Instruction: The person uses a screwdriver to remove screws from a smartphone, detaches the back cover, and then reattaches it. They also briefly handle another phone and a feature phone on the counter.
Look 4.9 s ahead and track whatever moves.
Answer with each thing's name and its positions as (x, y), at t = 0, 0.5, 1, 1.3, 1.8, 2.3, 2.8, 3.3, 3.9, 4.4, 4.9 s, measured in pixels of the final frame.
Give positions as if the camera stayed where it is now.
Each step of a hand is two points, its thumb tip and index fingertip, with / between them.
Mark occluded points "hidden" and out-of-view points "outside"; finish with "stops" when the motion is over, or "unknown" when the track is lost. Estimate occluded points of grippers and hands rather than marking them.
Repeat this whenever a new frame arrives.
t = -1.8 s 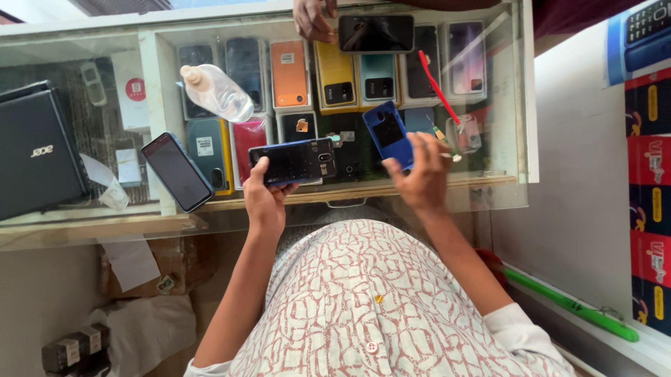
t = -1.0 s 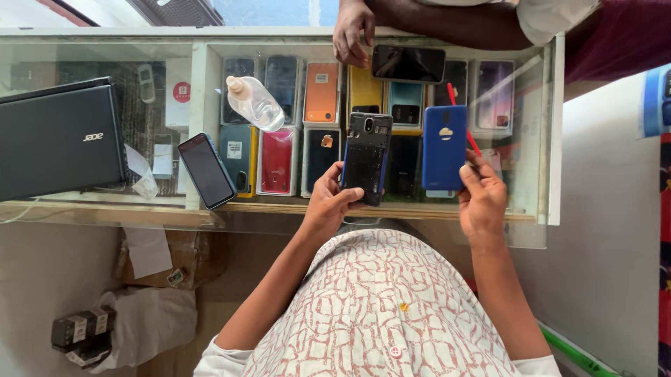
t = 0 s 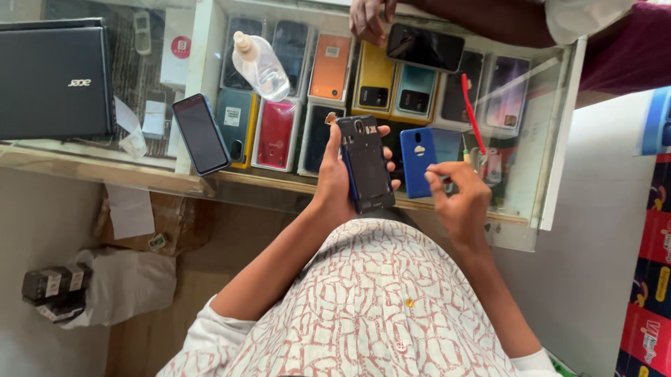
black smartphone with removable back: (366, 163) (365, 168) (364, 170) (360, 173) (368, 179) (346, 172) (349, 166) (387, 159) (395, 162) (408, 177) (391, 167)
blue phone back cover: (419, 161) (419, 161) (419, 161) (419, 161) (419, 161) (419, 158) (421, 147) (391, 157) (397, 161) (412, 180) (395, 168)
black phone battery: (368, 172) (366, 175) (370, 178) (362, 188) (369, 187) (349, 181) (351, 174) hidden hidden hidden hidden
left hand: (331, 124)/(385, 129) (345, 134)/(385, 140) (338, 133)/(387, 140) (330, 133)/(385, 138) (339, 144)/(391, 150) (348, 168)/(364, 141) (314, 139)/(362, 136) (352, 126)/(403, 123) (387, 139)/(403, 130) (397, 173)/(404, 162) (349, 148)/(371, 139)
right hand: (430, 172)/(435, 166) (381, 207)/(381, 199) (381, 200)/(380, 175) (369, 210)/(365, 187) (367, 218)/(363, 193) (401, 175)/(432, 147) (412, 161)/(434, 132) (377, 189)/(399, 147) (416, 171)/(405, 168) (437, 172)/(440, 164) (428, 187)/(427, 177)

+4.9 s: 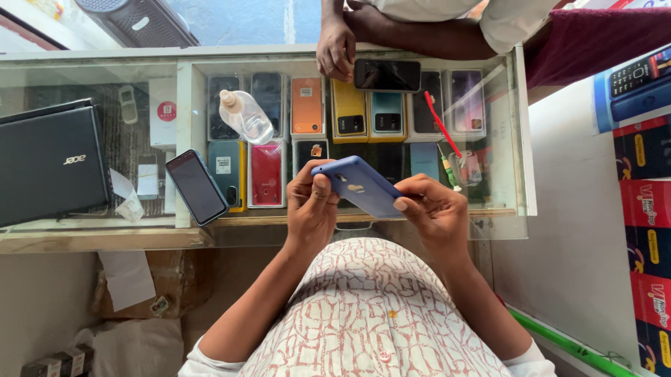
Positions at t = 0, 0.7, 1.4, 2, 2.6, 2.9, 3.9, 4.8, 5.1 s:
black smartphone with removable back: (360, 186) (361, 180) (373, 176) (376, 194) (373, 200) (365, 203) (384, 189) (388, 186) (390, 185)
blue phone back cover: (360, 187) (361, 183) (375, 173) hidden hidden hidden hidden hidden hidden
smartphone with red and white display: (196, 187) (196, 187) (196, 187) (196, 187) (196, 187) (196, 187) (187, 182) (214, 183) (215, 186)
left hand: (317, 177)/(337, 164) (313, 177)/(320, 168) (362, 187)/(355, 167) (357, 160)/(360, 161) (356, 161)/(362, 162) (341, 161)/(351, 156) (220, 195)/(169, 189) (219, 181)/(211, 165) (217, 186)/(213, 172)
right hand: (396, 199)/(395, 190) (403, 196)/(404, 183) (426, 189)/(405, 205) (396, 193)/(394, 184) (406, 184)/(373, 183) (391, 185)/(349, 203) (411, 179)/(364, 173) (414, 177)/(366, 170) (416, 176)/(368, 169)

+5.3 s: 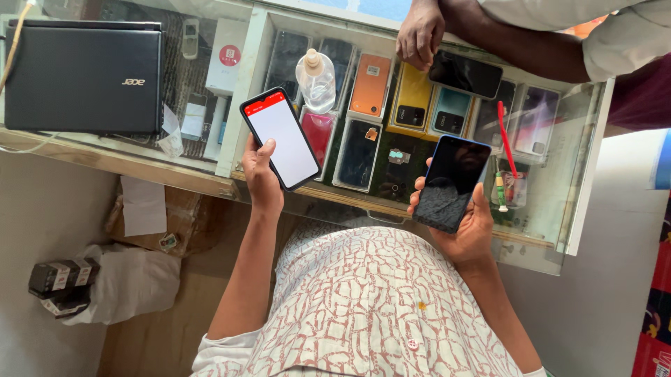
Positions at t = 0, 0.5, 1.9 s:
smartphone with red and white display: (280, 138) (279, 143) (293, 148)
left hand: (270, 141)/(271, 124) (262, 147)/(268, 128) (267, 140)/(283, 133)

